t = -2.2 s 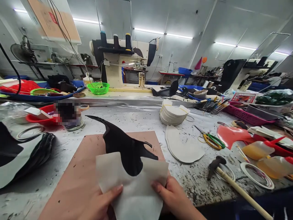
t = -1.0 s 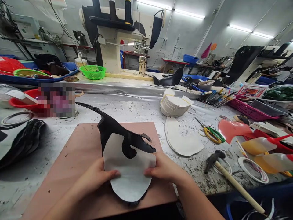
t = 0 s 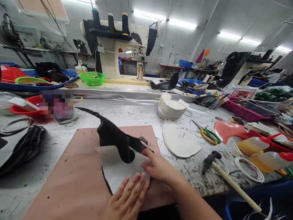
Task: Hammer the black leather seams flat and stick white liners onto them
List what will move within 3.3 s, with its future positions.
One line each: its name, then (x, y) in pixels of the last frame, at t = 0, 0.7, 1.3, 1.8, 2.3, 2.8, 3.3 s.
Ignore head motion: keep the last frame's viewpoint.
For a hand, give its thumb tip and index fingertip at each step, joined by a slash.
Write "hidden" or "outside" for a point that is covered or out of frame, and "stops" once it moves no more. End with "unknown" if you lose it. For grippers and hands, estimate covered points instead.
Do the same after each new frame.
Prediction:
white U-shaped liner: (125, 173) (122, 169) (123, 173) (124, 179) (125, 183) stops
left hand: (140, 208)/(146, 185) (136, 168)/(142, 166) (136, 188)/(137, 165) (125, 180)/(123, 160) (120, 164)/(116, 146) (123, 210)/(129, 181) outside/(129, 216)
right hand: (144, 165)/(140, 157) (148, 152)/(145, 146) (140, 156)/(135, 146) (135, 164)/(125, 153) outside/(111, 213) (137, 200)/(136, 207) (138, 202)/(137, 205)

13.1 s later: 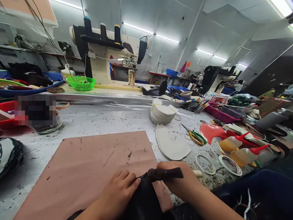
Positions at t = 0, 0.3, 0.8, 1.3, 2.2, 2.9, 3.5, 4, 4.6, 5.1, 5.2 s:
black leather shoe upper: (140, 202) (140, 201) (142, 198) (143, 198) (138, 204) (135, 211) (132, 213) (129, 214) outside outside outside
wooden-handled hammer: (176, 174) (168, 171) (167, 164) (162, 165) (158, 171) (155, 173) (154, 173) (151, 175) (141, 177) (127, 196) (126, 195)
left hand: (133, 183)/(142, 180) (132, 180)/(136, 183) (132, 178)/(135, 186) (132, 178)/(137, 185) (129, 183)/(134, 187) (123, 187)/(127, 194) (116, 193)/(125, 195) (105, 214)/(123, 203) (85, 219)/(90, 213) outside outside
right hand: (166, 171)/(163, 175) (156, 172)/(156, 177) (156, 165)/(152, 168) (151, 169)/(148, 171) (147, 171)/(144, 173) (145, 174)/(142, 178) (139, 175)/(138, 180) (136, 176)/(135, 183) (130, 189)/(125, 194) (113, 202)/(110, 210) (114, 200)/(110, 208)

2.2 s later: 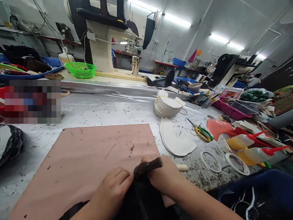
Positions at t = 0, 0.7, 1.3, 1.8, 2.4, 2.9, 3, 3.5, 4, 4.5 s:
black leather shoe upper: (140, 202) (137, 209) (134, 210) (131, 212) outside outside outside outside outside outside
wooden-handled hammer: (161, 167) (158, 171) (158, 170) (154, 172) (144, 174) (128, 193) (127, 192) (119, 192) (118, 198) (115, 197)
left hand: (130, 180)/(135, 183) (124, 183)/(129, 190) (117, 188)/(126, 190) (105, 211)/(124, 199) (84, 216)/(90, 208) (74, 216)/outside (72, 217)/outside (72, 216)/outside outside outside
right hand: (150, 167)/(146, 169) (147, 171)/(144, 175) (141, 171)/(140, 176) (138, 173)/(136, 180) (131, 185)/(126, 190) (113, 198)/(110, 206) (114, 196)/(110, 204) (106, 199)/(102, 204) (106, 202)/(99, 211) (98, 200)/(93, 211)

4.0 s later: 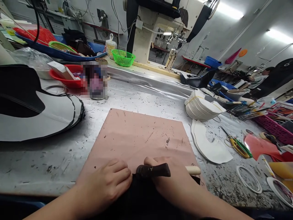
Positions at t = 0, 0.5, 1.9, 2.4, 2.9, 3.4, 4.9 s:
black leather shoe upper: (140, 199) (139, 198) (130, 205) (133, 208) (133, 212) (134, 212) (187, 205)
wooden-handled hammer: (167, 170) (169, 169) (156, 166) (149, 163) (141, 164) (133, 166) (256, 170)
left hand: (128, 178)/(134, 180) (124, 175)/(130, 180) (113, 179)/(119, 183) (106, 203)/(118, 194) (106, 209)/(117, 197) outside/(118, 205) (132, 184)/(132, 191)
right hand: (155, 170)/(149, 174) (151, 165)/(148, 172) (143, 166)/(138, 171) (132, 168)/(129, 172) (127, 169)/(124, 174) (120, 170)/(117, 174) (228, 160)/(222, 159)

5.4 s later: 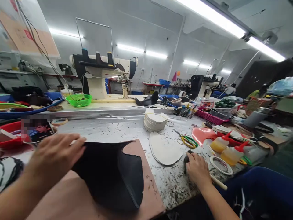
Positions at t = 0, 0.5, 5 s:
left hand: (85, 151)/(88, 143) (106, 215)/(112, 181) unknown
right hand: (188, 161)/(184, 153) (126, 199)/(121, 181) outside/(180, 208)

